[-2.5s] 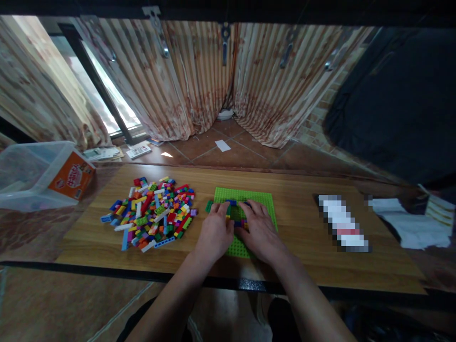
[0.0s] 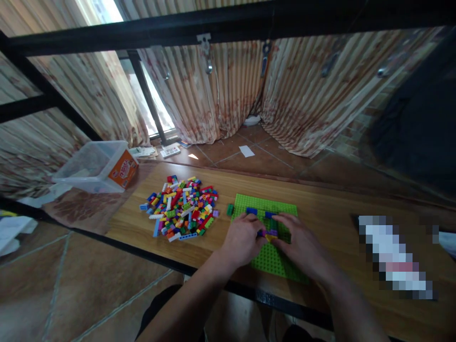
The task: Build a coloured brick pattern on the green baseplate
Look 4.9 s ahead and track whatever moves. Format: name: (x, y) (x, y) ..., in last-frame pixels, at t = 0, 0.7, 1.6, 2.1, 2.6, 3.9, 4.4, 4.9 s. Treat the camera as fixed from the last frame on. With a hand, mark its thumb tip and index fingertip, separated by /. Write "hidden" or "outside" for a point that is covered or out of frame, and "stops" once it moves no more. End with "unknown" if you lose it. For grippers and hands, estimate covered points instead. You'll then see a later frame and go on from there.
dark green brick: (230, 210) (231, 208) (237, 208) (249, 216) (263, 225) (258, 227) stops
left hand: (264, 240)/(266, 235) (227, 213)/(234, 204) (233, 214)/(242, 207) (252, 230)/(262, 226) (254, 229)/(262, 224) (252, 226)/(256, 228) (251, 226)/(256, 231) (250, 227)/(254, 235)
right hand: (275, 236)/(270, 218) (276, 237)/(271, 220) (276, 236)/(272, 219) (275, 236)/(271, 220) (272, 229)/(267, 219) (266, 227)/(259, 229) stops

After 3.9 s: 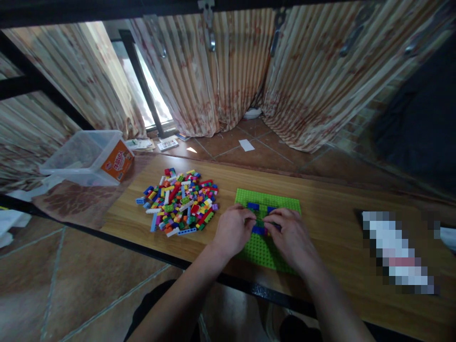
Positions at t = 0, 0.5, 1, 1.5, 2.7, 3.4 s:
left hand: (253, 221)/(258, 222) (252, 221)/(257, 226) (251, 222)/(255, 230) (252, 222)/(256, 228) (209, 194)/(216, 193) (182, 185)/(186, 182)
right hand: (267, 222)/(261, 224) (265, 222)/(261, 225) (264, 223)/(260, 227) (266, 222)/(263, 221) (256, 231)/(254, 222) (293, 206)/(290, 204)

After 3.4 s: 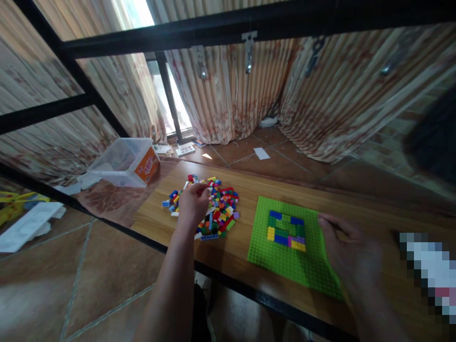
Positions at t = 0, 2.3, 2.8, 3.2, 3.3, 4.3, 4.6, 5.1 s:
light grey brick: hidden (185, 187) (187, 186) (187, 185) (187, 185) (263, 207) (291, 221) (294, 225)
left hand: (207, 190)/(210, 188) (194, 203)/(200, 193) (196, 199)/(199, 196) (197, 200)/(199, 197) (197, 199)/(199, 197) (265, 207)/(260, 203) (292, 224)/(287, 220) (279, 215)/(280, 211)

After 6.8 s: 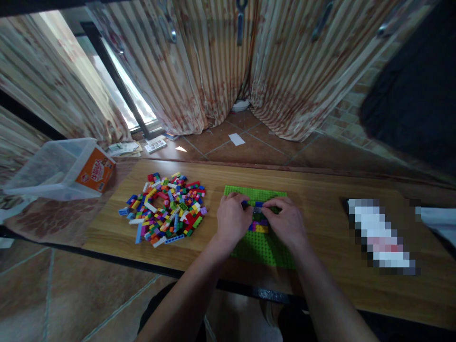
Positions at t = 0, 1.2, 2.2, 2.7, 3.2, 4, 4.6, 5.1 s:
left hand: (248, 207)/(249, 202) (248, 207)/(249, 202) (246, 210)/(251, 202) (245, 212)/(251, 202) (247, 206)/(251, 202) (247, 205)/(251, 202) (245, 205)/(251, 200) (205, 192)/(212, 189)
right hand: (264, 207)/(263, 208) (265, 207)/(261, 208) (263, 209)/(262, 209) (262, 209)/(260, 209) (262, 206)/(261, 207) (263, 206)/(260, 207) (265, 204)/(261, 205) (275, 199)/(271, 200)

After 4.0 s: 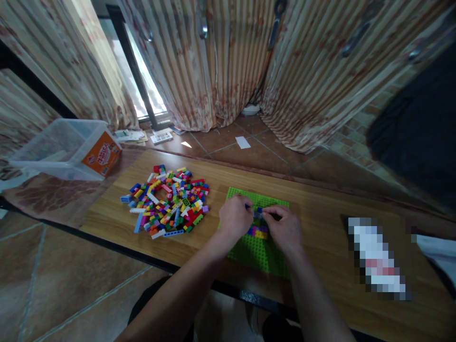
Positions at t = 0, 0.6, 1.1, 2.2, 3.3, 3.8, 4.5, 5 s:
small lilac brick: (206, 209) (206, 209) hidden (204, 210) (263, 216) (256, 216) (245, 210) (246, 211)
left hand: (249, 209)/(253, 206) (247, 208)/(254, 205) (210, 190)/(217, 189) (179, 189)/(186, 186) (216, 206)/(224, 208) (220, 211)/(226, 215) (223, 218)/(225, 223) (222, 219)/(225, 224)
right hand: (265, 212)/(261, 213) (267, 211)/(263, 211) (279, 207)/(274, 207) (207, 212)/(201, 203) (264, 220)/(261, 215) (258, 220)/(253, 217) (246, 212)/(245, 208) (245, 211)/(245, 205)

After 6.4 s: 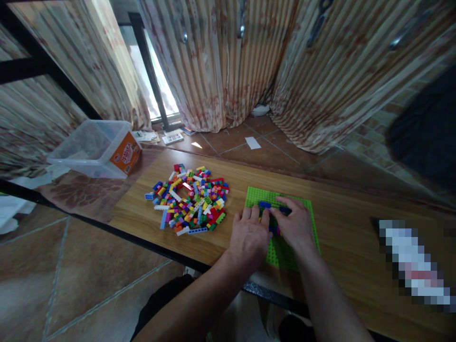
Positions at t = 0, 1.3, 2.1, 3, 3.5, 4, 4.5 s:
red brick: (217, 216) (217, 216) (217, 216) (229, 210) (239, 208) (245, 207) (240, 202)
lime green brick: (221, 218) (221, 218) (221, 218) (233, 212) (240, 219) (251, 213) (277, 207)
left hand: (271, 234)/(268, 211) (215, 179)/(218, 174) (176, 177)/(178, 172) (225, 197)/(227, 201) (242, 217)/(244, 218) (248, 215)/(251, 213) (243, 211)/(249, 207)
right hand: (274, 206)/(274, 199) (288, 205)/(287, 198) (220, 226)/(221, 212) (232, 219)/(234, 202) (241, 210)/(241, 210) (256, 210)/(253, 207) (278, 208)/(275, 206)

